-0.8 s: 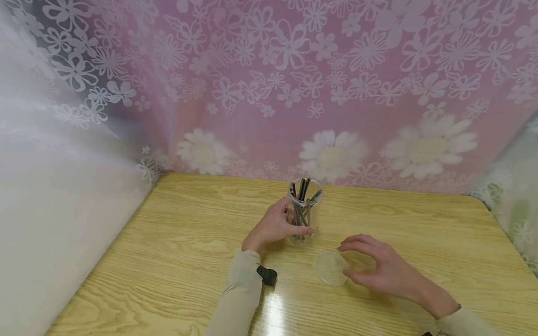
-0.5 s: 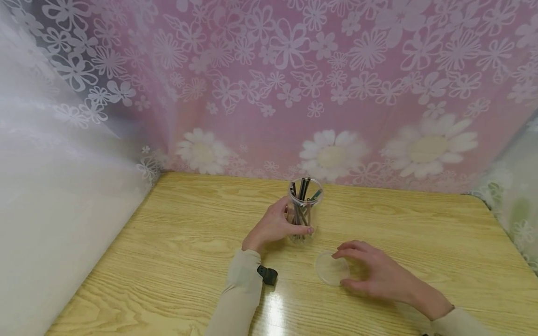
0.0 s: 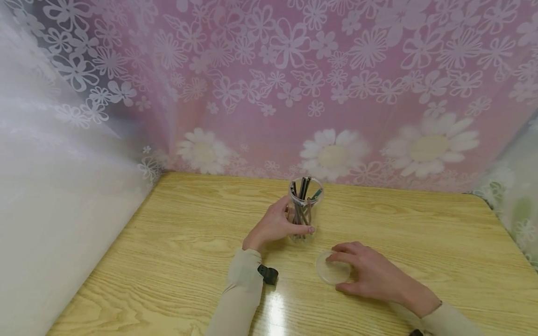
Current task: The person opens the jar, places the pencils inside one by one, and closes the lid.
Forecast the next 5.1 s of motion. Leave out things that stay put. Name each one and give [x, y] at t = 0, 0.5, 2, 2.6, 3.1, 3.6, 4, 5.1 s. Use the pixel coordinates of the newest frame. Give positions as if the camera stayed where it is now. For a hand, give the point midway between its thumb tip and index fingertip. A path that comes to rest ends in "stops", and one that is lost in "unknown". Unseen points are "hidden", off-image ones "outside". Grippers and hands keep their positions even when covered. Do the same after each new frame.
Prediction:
round translucent plastic lid: [334, 267] [341, 251] [316, 190] [306, 186] stops
right hand: [336, 273] [345, 255] [323, 198] [313, 196] stops

